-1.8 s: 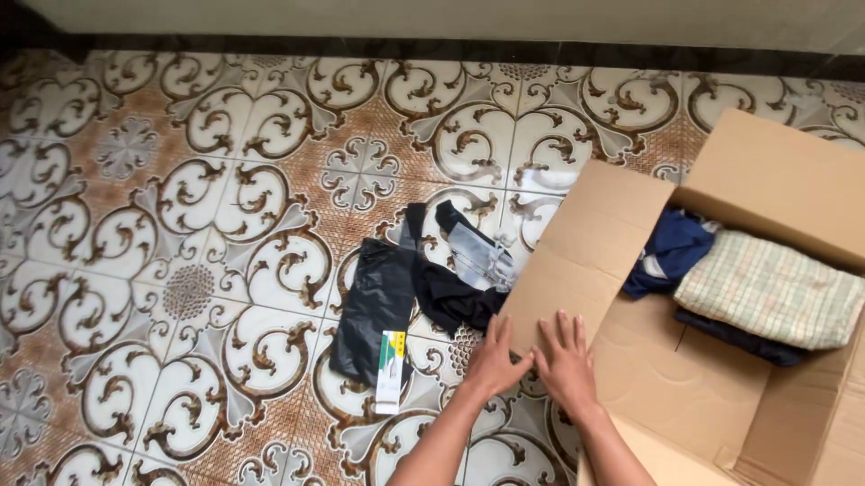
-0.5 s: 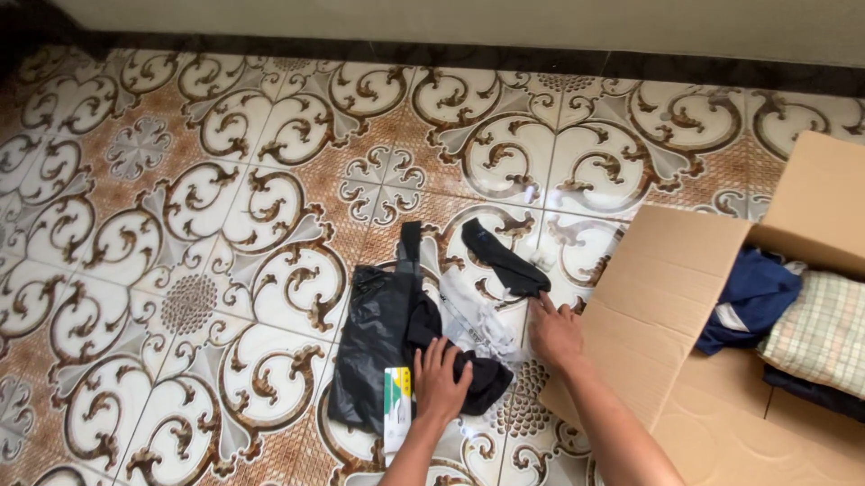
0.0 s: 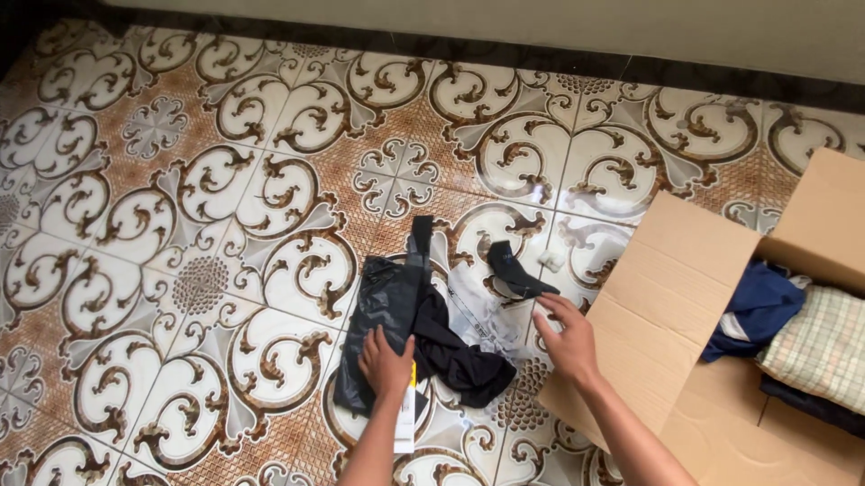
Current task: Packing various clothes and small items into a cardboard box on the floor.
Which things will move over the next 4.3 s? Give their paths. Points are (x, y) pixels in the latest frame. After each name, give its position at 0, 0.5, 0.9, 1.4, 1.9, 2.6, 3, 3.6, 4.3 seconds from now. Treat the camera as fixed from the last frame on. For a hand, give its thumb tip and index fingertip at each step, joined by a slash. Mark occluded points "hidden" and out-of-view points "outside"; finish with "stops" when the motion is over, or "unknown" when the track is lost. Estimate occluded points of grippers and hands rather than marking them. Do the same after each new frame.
black cloth garment: (459, 358) (459, 358) (452, 346) (453, 344) (530, 435) outside (560, 430) (422, 400) (463, 399)
black sock: (516, 274) (516, 274) (516, 274) (516, 274) (516, 274) (516, 274) (516, 274) (512, 282) (464, 322)
left hand: (412, 337)/(377, 325) (407, 335)/(399, 325) (425, 338)/(417, 337) (489, 404)/(470, 365) (486, 426)/(504, 402) outside (542, 459)/(536, 430) (392, 377)/(392, 365) (450, 348)/(465, 324)
right hand: (538, 314)/(541, 298) (506, 350)/(509, 333) (490, 364)/(494, 355) (486, 360)/(497, 371) (590, 376)/(576, 383) outside (615, 406)/(615, 368) (529, 325)/(541, 292) (481, 371)/(484, 344)

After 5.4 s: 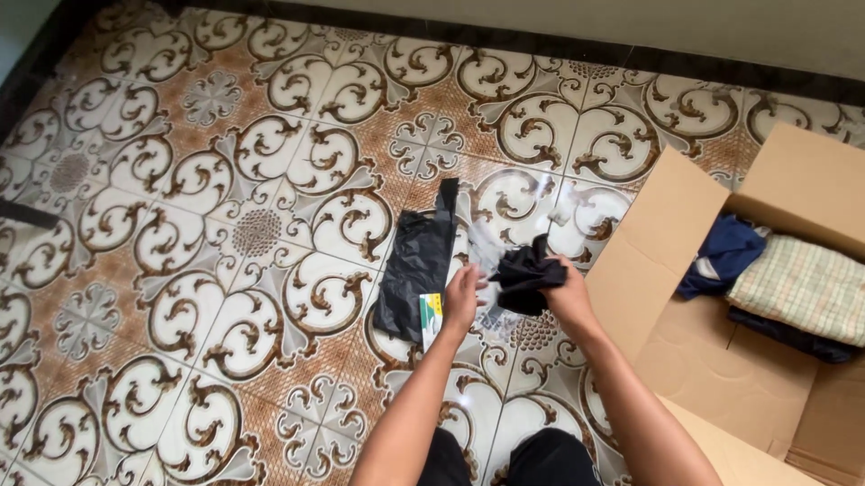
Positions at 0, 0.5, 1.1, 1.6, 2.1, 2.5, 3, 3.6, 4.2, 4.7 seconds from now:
black cloth garment: (524, 281) (541, 268) (501, 263) (551, 251) (550, 237) (541, 233) (515, 226) (553, 251) (346, 306) outside
black sock: (541, 251) (553, 241) (516, 235) hidden hidden hidden hidden hidden hidden hidden
translucent printed plastic bag: (492, 290) (479, 280) (439, 215) (521, 242) (518, 229) (510, 230) (512, 194) (557, 204) (263, 231) hidden
black plastic bag: (415, 270) (415, 270) (415, 270) (415, 270) (397, 259) (400, 252) (478, 192) (492, 240) (208, 334) outside
left hand: (474, 269)/(481, 267) (468, 305)/(452, 302) (449, 254)/(444, 253) (456, 273)/(446, 261) (381, 286)/(354, 279) (379, 257)/(375, 257) (475, 239)/(483, 229) (452, 265)/(433, 237) (214, 388)/(214, 329) outside
right hand: (533, 276)/(537, 263) (569, 269)/(558, 255) (526, 255)/(516, 249) (525, 243)/(528, 239) (525, 232)/(533, 226) (518, 229)/(522, 228) (498, 220)/(495, 222) (517, 263)/(513, 241) (300, 346)/(300, 314) outside

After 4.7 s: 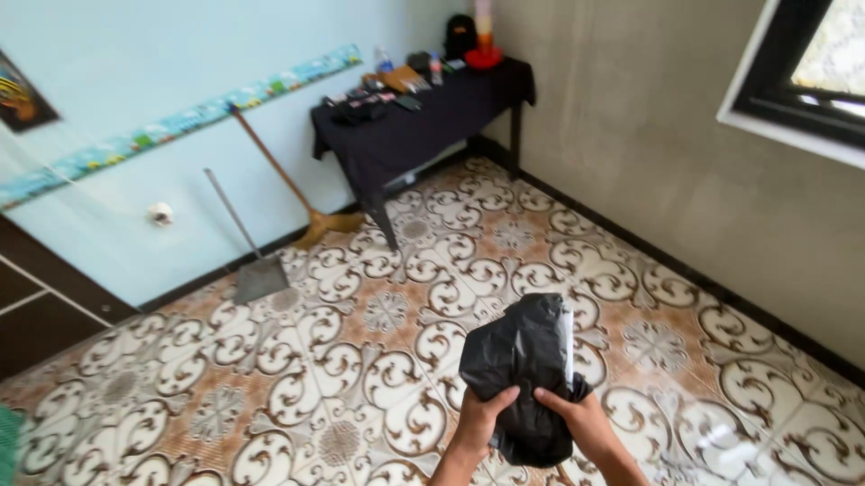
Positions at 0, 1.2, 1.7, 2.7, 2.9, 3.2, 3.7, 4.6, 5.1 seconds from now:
black cloth garment: (578, 389) (451, 163) hidden hidden hidden hidden hidden hidden hidden
translucent printed plastic bag: (568, 340) (435, 143) (371, 61) hidden hidden hidden hidden hidden hidden
black plastic bag: (522, 371) (409, 157) (362, 79) (373, 95) (382, 97) (380, 87) (354, 32) hidden hidden
left hand: (514, 391)/(508, 362) (401, 175)/(403, 181) (349, 82)/(350, 88) (373, 101)/(352, 111) (372, 104)/(353, 104) (375, 104)/(367, 96) (405, 34)/(400, 21) (548, 136)/(571, 107) (673, 265)/(711, 249)
right hand: (539, 391)/(535, 382) (434, 171)/(438, 176) (375, 80)/(381, 86) (386, 102)/(396, 103) (393, 99)/(404, 100) (395, 94)/(401, 85) (412, 40)/(419, 24) (548, 147)/(590, 136) (675, 331)/(747, 353)

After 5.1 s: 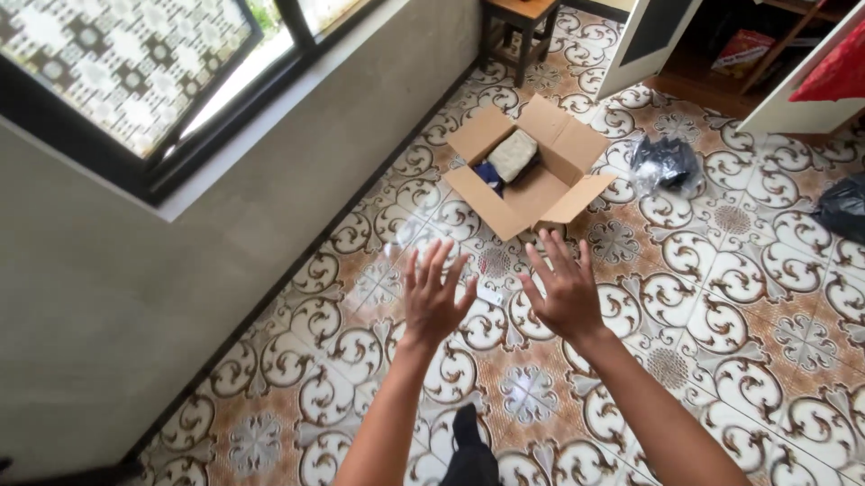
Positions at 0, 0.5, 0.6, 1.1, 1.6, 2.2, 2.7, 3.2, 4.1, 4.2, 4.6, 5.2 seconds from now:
small white, green and yellow carton: hidden (492, 301) (492, 301) (492, 301) (492, 301) (492, 301) (492, 301) (492, 302) (492, 305) (489, 298) (455, 285) (470, 280)
small red wrapper: hidden (487, 272) (487, 272) (487, 272) (494, 269) (492, 283) hidden hidden (497, 292) (498, 293) (495, 291) (482, 279)
crumpled clear wrapper: hidden (468, 273) (468, 273) (468, 273) (485, 271) (490, 278) (490, 282) (494, 286) (496, 283) (495, 283) (488, 278) (479, 272)
left hand: (474, 278)/(464, 257) (482, 299)/(479, 285) (482, 302)/(479, 288) (479, 287)/(473, 270) (478, 284)/(479, 281) (487, 273)/(488, 269) (488, 275)/(489, 271) (503, 293)/(503, 283) (487, 314)/(484, 298) (484, 308)/(480, 294) (454, 285)/(457, 287) (461, 292)/(458, 285)
right hand: (524, 280)/(531, 249) (504, 292)/(510, 275) (502, 293)/(506, 278) (489, 286)/(493, 274) (496, 279)/(496, 279) (499, 276)/(489, 279) (497, 280)/(495, 277) (505, 280)/(497, 280) (500, 282)/(499, 285) (500, 281)/(499, 286) (495, 299)/(505, 295) (489, 277)/(492, 278)

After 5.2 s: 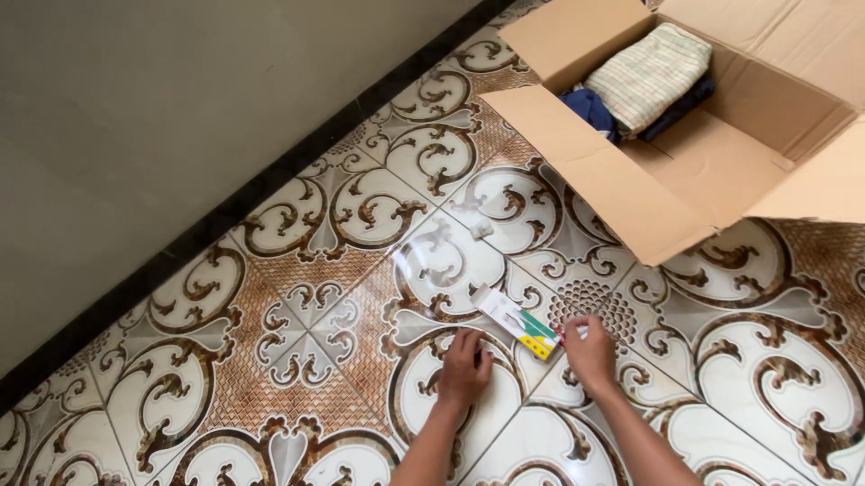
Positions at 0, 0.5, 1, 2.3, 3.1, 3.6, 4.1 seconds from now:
small white, green and yellow carton: (518, 323) (518, 323) (518, 323) (585, 353) (671, 479) outside outside
small red wrapper: (558, 337) hidden hidden hidden (544, 368) stops
crumpled clear wrapper: (581, 329) hidden hidden hidden hidden outside hidden
left hand: (485, 349)/(480, 330) (492, 346)/(464, 316) (487, 344)/(462, 314) (495, 348)/(474, 317) (674, 484)/(630, 413) outside/(607, 471) (593, 442)/(590, 414)
right hand: (565, 321)/(572, 325) (500, 260)/(500, 246) (487, 254)/(498, 259) (582, 374)/(592, 352) (637, 478)/(660, 452) outside outside

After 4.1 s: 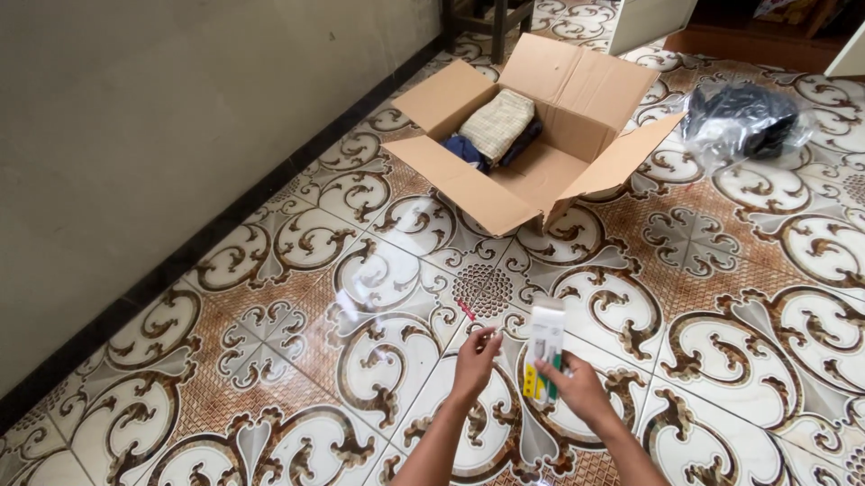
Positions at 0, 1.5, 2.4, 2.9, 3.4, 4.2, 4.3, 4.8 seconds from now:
small white, green and yellow carton: (543, 355) (531, 356) (409, 108) hidden hidden hidden hidden hidden
small red wrapper: (466, 311) (527, 311) hidden hidden hidden hidden hidden hidden
left hand: (501, 336)/(500, 325) (537, 313)/(543, 311) (399, 27)/outside unknown
right hand: (537, 364)/(540, 362) (529, 370)/(527, 352) outside unknown

